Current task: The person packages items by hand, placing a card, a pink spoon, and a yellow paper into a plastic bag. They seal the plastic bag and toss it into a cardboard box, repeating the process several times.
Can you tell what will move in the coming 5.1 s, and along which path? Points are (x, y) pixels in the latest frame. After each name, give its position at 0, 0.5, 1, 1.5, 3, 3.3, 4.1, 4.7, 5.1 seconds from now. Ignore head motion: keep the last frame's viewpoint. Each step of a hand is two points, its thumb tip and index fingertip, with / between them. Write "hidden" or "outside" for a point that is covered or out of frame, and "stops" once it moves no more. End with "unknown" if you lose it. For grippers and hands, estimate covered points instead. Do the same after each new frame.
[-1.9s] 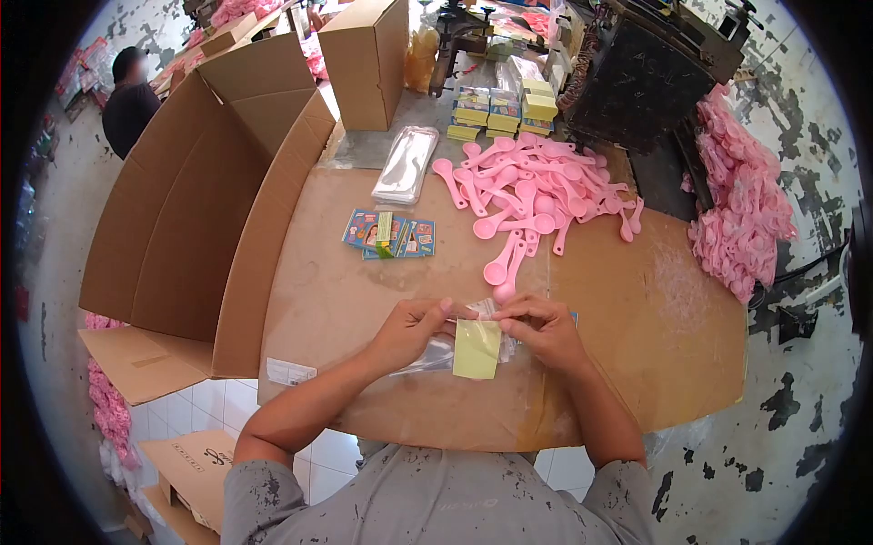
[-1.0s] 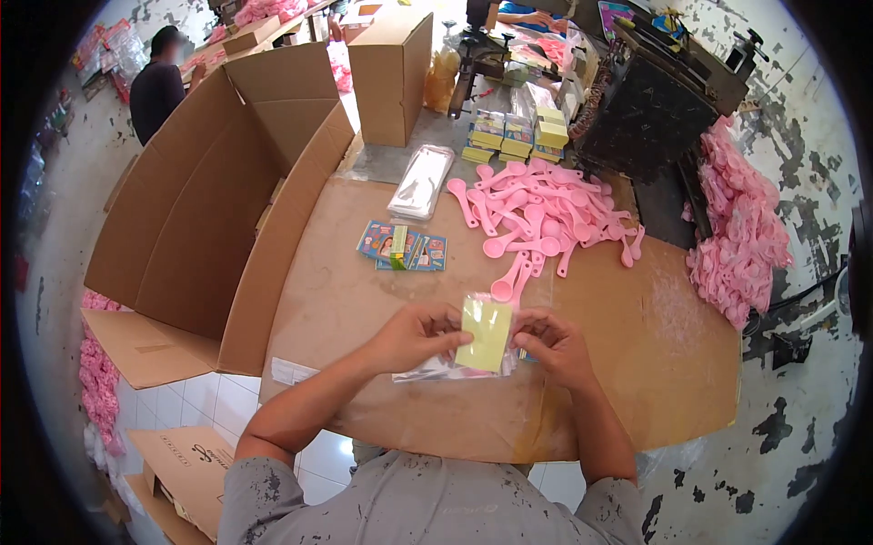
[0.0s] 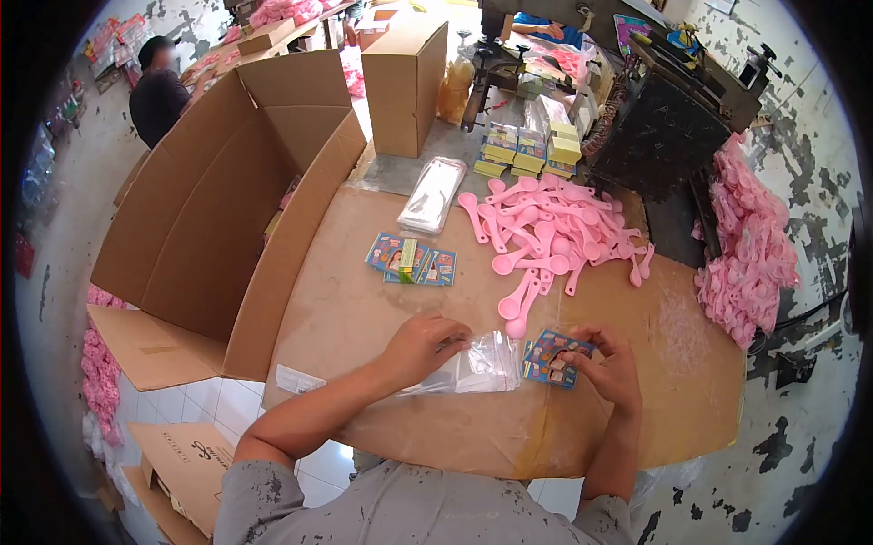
clear plastic bag: (464, 362) (448, 366) (454, 365) (460, 373) (459, 374) (465, 382) stops
blue printed card with yellow back: (561, 354) (505, 353) (523, 338) (498, 371) (455, 374) (463, 386) (464, 390) (464, 393) (466, 386)
pink plastic spoon: (516, 296) (516, 296) (516, 296) (516, 296) (505, 353) (479, 375) hidden hidden hidden
left hand: (465, 350)/(469, 335) (465, 343)/(466, 339) (467, 343)/(472, 335) (472, 370)/(484, 349) (473, 357)/(484, 342) (478, 372)/(490, 359) (472, 381)/(495, 356) (472, 367)/(483, 341) (472, 355)/(487, 337)
right hand: (563, 357)/(572, 345) (520, 368)/(516, 357) (531, 355)/(532, 332) (514, 365)/(513, 341) (518, 351)/(509, 340) (492, 350)/(474, 328) (506, 360)/(504, 347) (487, 356)/(488, 343) (589, 354)/(590, 351)

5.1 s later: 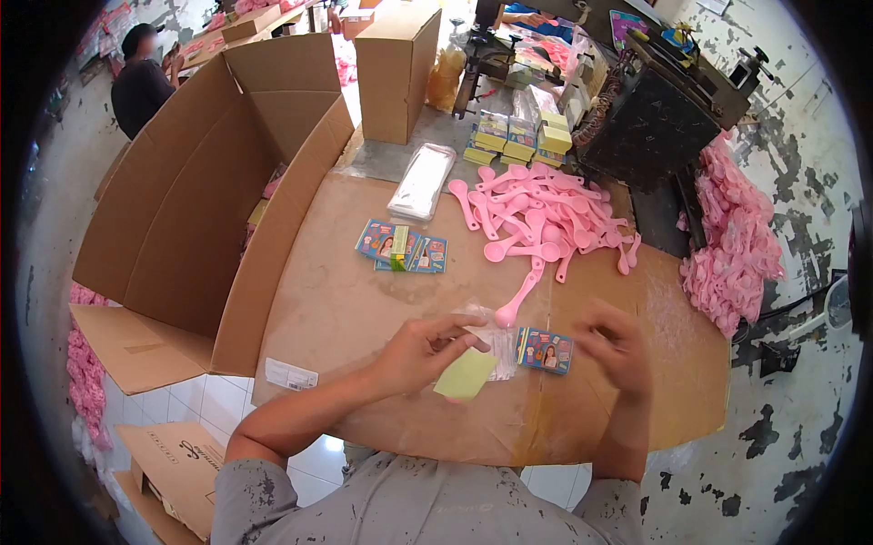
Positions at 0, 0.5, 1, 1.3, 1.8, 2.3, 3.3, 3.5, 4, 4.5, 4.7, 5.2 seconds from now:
clear plastic bag: (468, 365) (474, 370) (480, 354) (484, 350) (484, 359) (486, 362) (463, 303) (299, 163) hidden hidden hidden hidden
blue printed card with yellow back: (465, 373) (473, 377) (478, 364) (482, 360) (482, 361) (485, 363) (463, 307) (298, 169) hidden hidden hidden hidden
pink plastic spoon: hidden (469, 402) (475, 390) (480, 386) (478, 384) (482, 389) hidden hidden hidden hidden hidden hidden
clear plastic bag: hidden hidden hidden hidden hidden hidden hidden (455, 355) (444, 325) (445, 356) (446, 363) (445, 337)
blue printed card with yellow back: (547, 350) (547, 350) (547, 350) (547, 350) (547, 350) (547, 350) (547, 350) (547, 350) (549, 347) (535, 324) (510, 349) (507, 340)
left hand: (470, 342)/(483, 324) (473, 338)/(484, 321) (471, 334)/(482, 321) (473, 338)/(480, 327) (471, 339)/(482, 326) (468, 341)/(482, 332) (432, 311)/(439, 293) (408, 271)/(412, 255) (458, 327)/(456, 310) (463, 330)/(468, 316) (463, 330)/(468, 326) (457, 320)/(467, 307)
right hand: (586, 339)/(587, 336) (676, 337)/(683, 316) (502, 353)/(497, 328) (501, 345)/(498, 332) (509, 343)/(505, 335) (520, 350)/(509, 341) (534, 349)/(532, 323) (565, 341)/(567, 316) (565, 344)/(568, 333) (548, 328)/(549, 310) (520, 343)/(516, 327) (517, 339)/(515, 322)

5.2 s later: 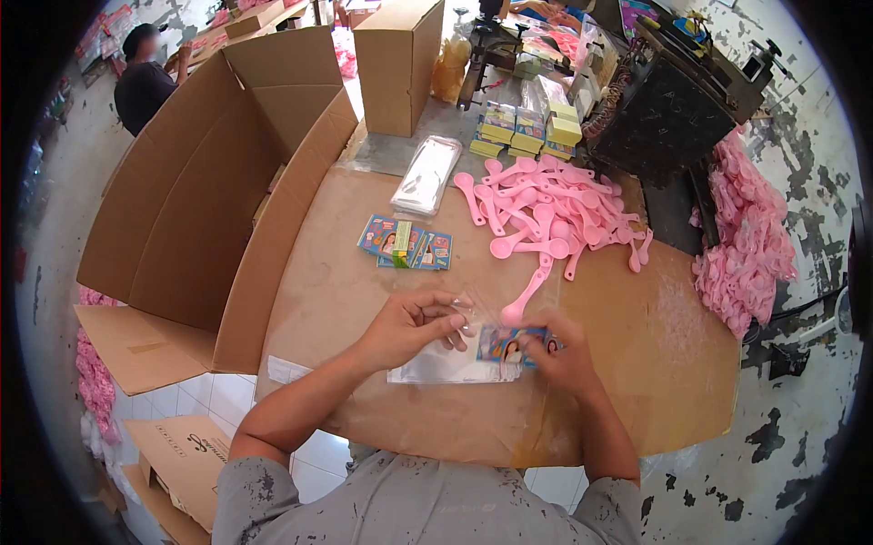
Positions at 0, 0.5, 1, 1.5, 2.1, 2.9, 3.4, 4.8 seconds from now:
clear plastic bag: (443, 341) (462, 360) (456, 358) (452, 350) (455, 374) (442, 383) (455, 377) (439, 370)
blue printed card with yellow back: (510, 343) (498, 354) (455, 361) (452, 349) (455, 373) (462, 378) (468, 382) (441, 374)
pink plastic spoon: (525, 296) (525, 296) (521, 301) (510, 321) (472, 369) hidden hidden hidden
left hand: (459, 321)/(469, 307) (474, 353)/(487, 324) (471, 341)/(482, 315) (465, 329)/(476, 308) (475, 354)/(489, 343) (474, 379)/(493, 337) (471, 356)/(484, 338) (458, 339)/(470, 302)
right hand: (522, 340)/(520, 323) (515, 343)/(515, 321) (528, 321)/(520, 303) (541, 321)/(530, 313) (491, 356)/(476, 320) (512, 359)/(506, 351) (498, 348)/(493, 334) (479, 309)/(478, 297)

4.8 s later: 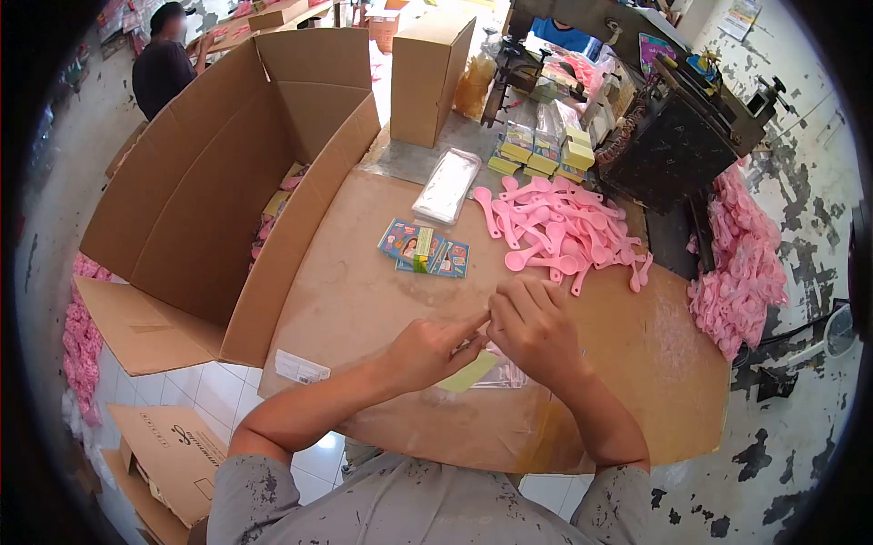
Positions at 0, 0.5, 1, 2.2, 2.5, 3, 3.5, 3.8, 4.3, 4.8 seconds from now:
clear plastic bag: (471, 365) (478, 348) (481, 347) (499, 351) (501, 352) (499, 354) (498, 342) (283, 153) hidden hidden
blue printed card with yellow back: (469, 371) (478, 350) (480, 350) (498, 354) (501, 356) (499, 355) (498, 344) (278, 157) hidden hidden
pink plastic spoon: hidden (497, 326) (499, 325) (515, 328) hidden hidden hidden (298, 128) hidden hidden
blue printed card with yellow back: (556, 358) (556, 358) (556, 358) (556, 358) (556, 358) (556, 358) (556, 358) (556, 358) (561, 339) (541, 334)
left hand: (478, 342)/(493, 307) (477, 320)/(483, 308) (478, 318)/(484, 314) (479, 328)/(485, 317) (474, 330)/(486, 321) (476, 330)/(483, 322) (474, 341)/(479, 322) (432, 268)/(434, 248) (486, 337)/(481, 328) (489, 346)/(492, 314)
right hand: (502, 314)/(503, 301) (695, 338)/(701, 333) (662, 332)/(668, 313) (523, 333)/(517, 326) (526, 337)/(519, 328) (522, 340)/(517, 322) (523, 350)/(519, 326) (572, 344)/(574, 321) (575, 345)/(577, 332) (557, 337)/(559, 316)

